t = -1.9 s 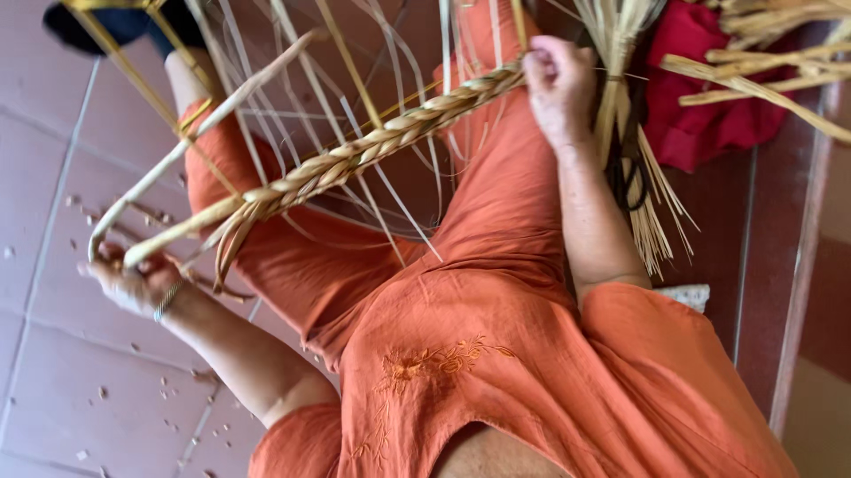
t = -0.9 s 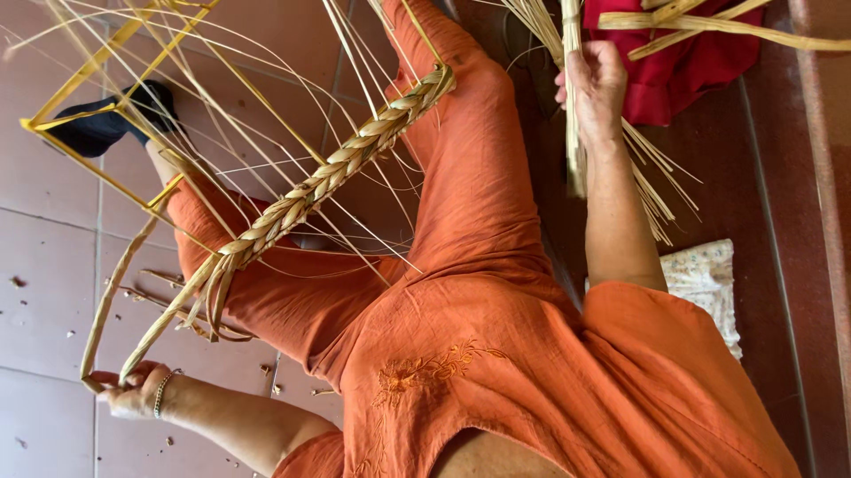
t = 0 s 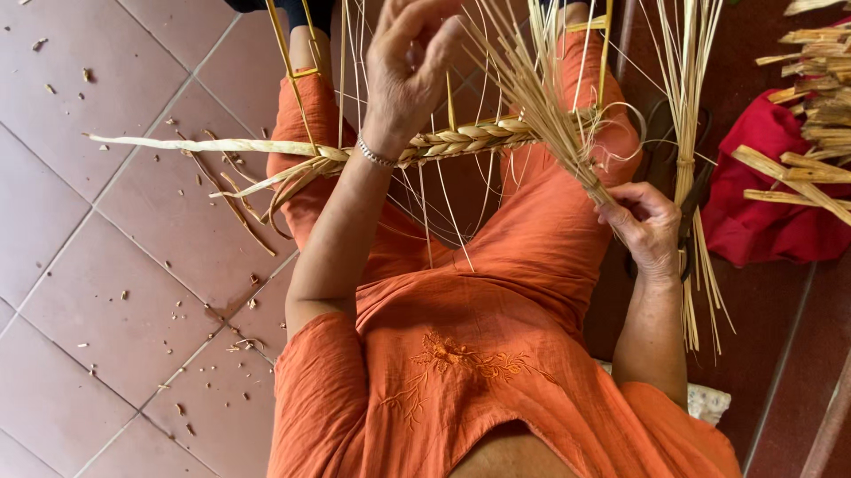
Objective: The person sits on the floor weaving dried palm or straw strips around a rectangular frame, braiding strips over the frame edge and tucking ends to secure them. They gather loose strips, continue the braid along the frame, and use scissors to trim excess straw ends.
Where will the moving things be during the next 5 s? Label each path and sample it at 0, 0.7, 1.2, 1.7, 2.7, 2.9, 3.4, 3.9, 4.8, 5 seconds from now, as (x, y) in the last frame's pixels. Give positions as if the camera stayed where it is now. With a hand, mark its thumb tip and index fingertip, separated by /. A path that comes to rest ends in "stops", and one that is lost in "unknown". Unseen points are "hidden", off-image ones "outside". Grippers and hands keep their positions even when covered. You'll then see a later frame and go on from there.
tied bundle of thin straw strips: (565, 133) (687, 157) (667, 124) (667, 124) (652, 168) (638, 168) (683, 173) (694, 175) stops
single thin straw strip: hidden (448, 64) (460, 126) (497, 145) hidden hidden hidden hidden hidden hidden
single thin straw strip: hidden hidden hidden hidden hidden (567, 96) (519, 86) (531, 160) (583, 147) (583, 169)
left hand: (457, 23)/(456, 8) (249, 3)/outside (302, 39)/(310, 41) (473, 127)/(487, 113) (560, 130)/(564, 116) (573, 126)/(575, 115) (481, 68)/(482, 81) (452, 84)/(452, 95) (455, 101)/(459, 87) (478, 107)/(484, 92)
right hand: (602, 202)/(607, 195) (678, 195)/(689, 191) (607, 187)/(611, 169) (547, 209)/(543, 201) (644, 197)/(660, 198) (635, 197)/(651, 198) (665, 198)/(686, 198) (608, 205)/(593, 201) (595, 176)/(600, 163) (607, 189)/(602, 186)

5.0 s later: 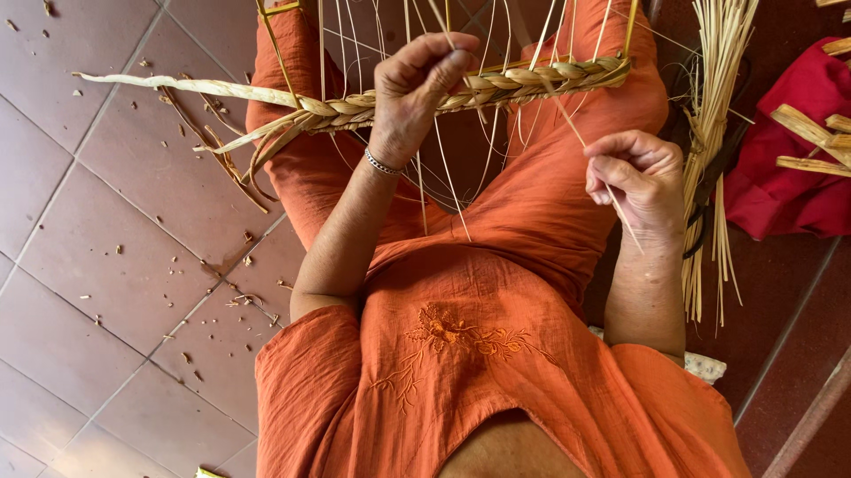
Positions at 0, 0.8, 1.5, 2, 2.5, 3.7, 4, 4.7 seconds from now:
yellow rectangular frame with braided straw weaving: (479, 73) (469, 68) (445, 64) (428, 94) (398, 94) (325, 42) (320, 44) (345, 4)
single thin straw strip: (578, 135) (638, 71) (511, 120) (458, 123) (430, 125) hidden hidden hidden
left hand: (459, 58)/(466, 39) (459, 60)/(471, 42) (366, 45)/(423, 80) (423, 64)/(436, 68) (380, 57)/(386, 73) (261, 175)/(256, 169) (259, 171)/(255, 164) (290, 86)/(278, 70)
right hand: (603, 161)/(598, 156) (630, 80)/(626, 83) (496, 85)/(497, 93) (439, 64)/(445, 77) (410, 91)/(407, 90) (251, 126)/(210, 96) (219, 57)/(210, 54) (208, 35)/(204, 39)

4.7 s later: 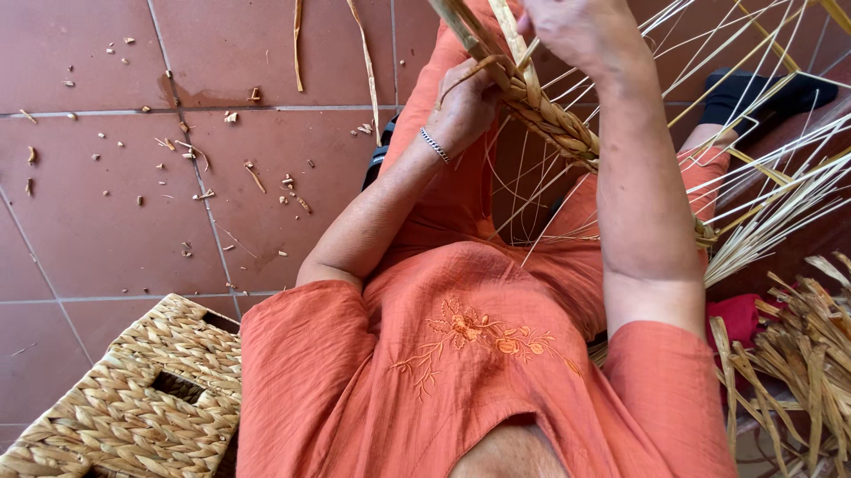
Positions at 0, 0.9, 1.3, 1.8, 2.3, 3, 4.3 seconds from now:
yellow rectangular frame with braided straw weaving: (652, 119) (650, 132) (647, 136) (657, 141) (661, 135) (645, 137) (639, 159)
left hand: (501, 84)/(511, 70) (499, 88)/(497, 80) (501, 59)/(491, 39) (529, 80)/(527, 66) (535, 38)/(536, 64) (497, 81)/(486, 83) (537, 65)/(532, 48)
right hand: (521, 11)/(513, 10) (532, 51)/(529, 46) (531, 52)/(531, 50) (566, 57)/(561, 39) (563, 71)/(561, 54) (545, 80)/(541, 80) (527, 164)/(538, 149)

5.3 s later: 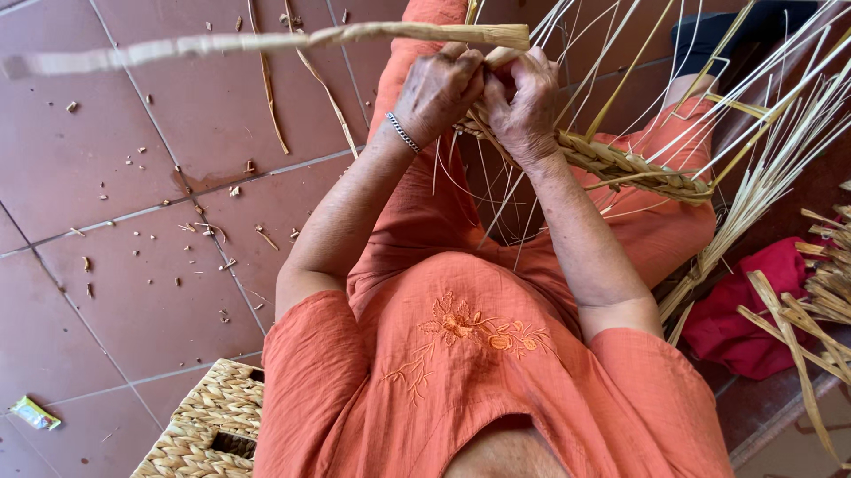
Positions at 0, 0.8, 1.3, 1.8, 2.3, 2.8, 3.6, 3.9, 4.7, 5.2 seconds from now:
yellow rectangular frame with braided straw weaving: (601, 119) (600, 120) (606, 120) (603, 120) (593, 123) (592, 119) (589, 135) (594, 135) stops
left hand: (478, 69)/(473, 67) (477, 56)/(468, 34) (491, 97)/(480, 94) (471, 83)/(466, 79) (477, 89)/(470, 91) (459, 98)/(458, 93) (470, 87)/(467, 85) (468, 90)/(485, 69) (488, 140)/(482, 119) (491, 116)/(482, 105)
right hand: (488, 74)/(492, 70) (500, 80)/(501, 61) (504, 52)/(523, 16) (525, 117)/(544, 125) (528, 167)/(518, 168) (489, 115)/(508, 116) (484, 127)/(499, 133) (482, 157)/(515, 122) (520, 103)/(526, 107) (507, 114)/(523, 105)

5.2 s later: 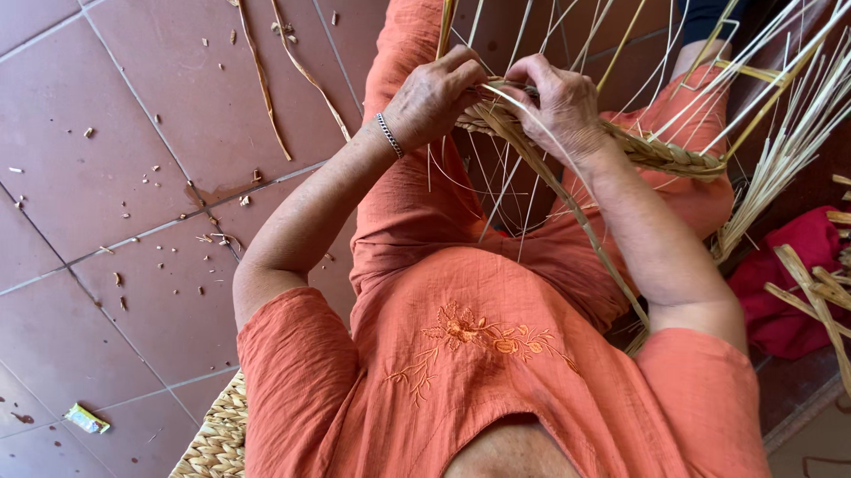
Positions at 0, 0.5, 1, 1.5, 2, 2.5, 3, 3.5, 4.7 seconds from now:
yellow rectangular frame with braided straw weaving: (601, 100) (593, 102) (590, 96) (581, 105) (572, 111) (592, 108) (590, 101) (575, 92) (573, 105)
left hand: (484, 93)/(473, 82) (477, 68)/(474, 58) (478, 76)/(486, 48) (475, 95)/(499, 80) (503, 133)/(485, 101) (495, 94)/(490, 89) (493, 69)/(491, 40) (427, 47)/(418, 22) (499, 97)/(509, 81)
right hand: (501, 90)/(518, 78) (502, 113)/(519, 119) (515, 131)/(538, 111) (543, 132)/(559, 129) (557, 94)/(577, 91) (514, 99)/(545, 86) (533, 112)/(544, 115) (517, 127)/(526, 116) (556, 120)/(562, 122)

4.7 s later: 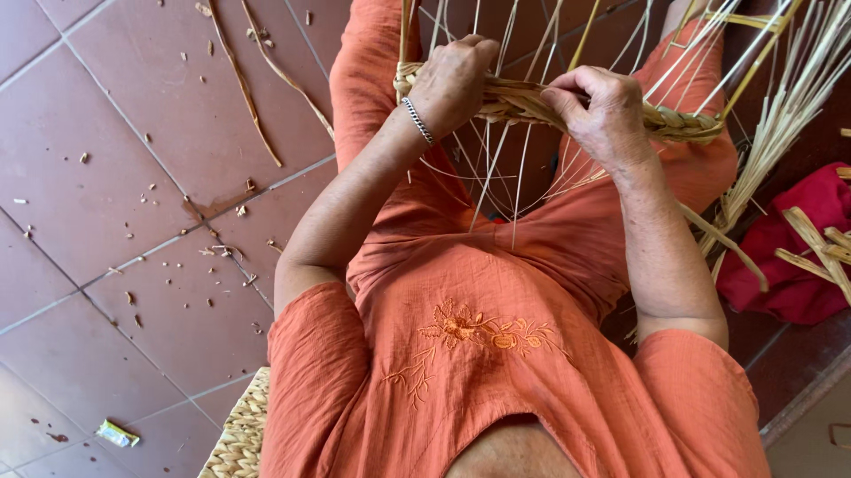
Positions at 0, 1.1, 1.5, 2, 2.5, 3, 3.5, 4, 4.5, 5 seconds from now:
yellow rectangular frame with braided straw weaving: (565, 73) (578, 59) (581, 73) (572, 69) (565, 74) (555, 81) (552, 81) (560, 71) (559, 69) (556, 77)
left hand: (484, 72)/(494, 53) (494, 47)/(474, 29) (501, 81)/(501, 69) (500, 65)/(491, 56) (493, 44)/(487, 43) (487, 74)/(501, 48) (519, 74)/(515, 70) (507, 59)/(493, 34) (520, 88)/(519, 73) (517, 62)/(507, 60)
right hand: (548, 91)/(555, 92) (509, 56)/(507, 47) (502, 63)/(490, 40) (512, 86)/(530, 68) (521, 107)/(530, 108) (526, 149)/(550, 131) (575, 61)/(580, 60) (537, 65)/(532, 53) (530, 78)/(566, 80) (532, 109)/(559, 118)

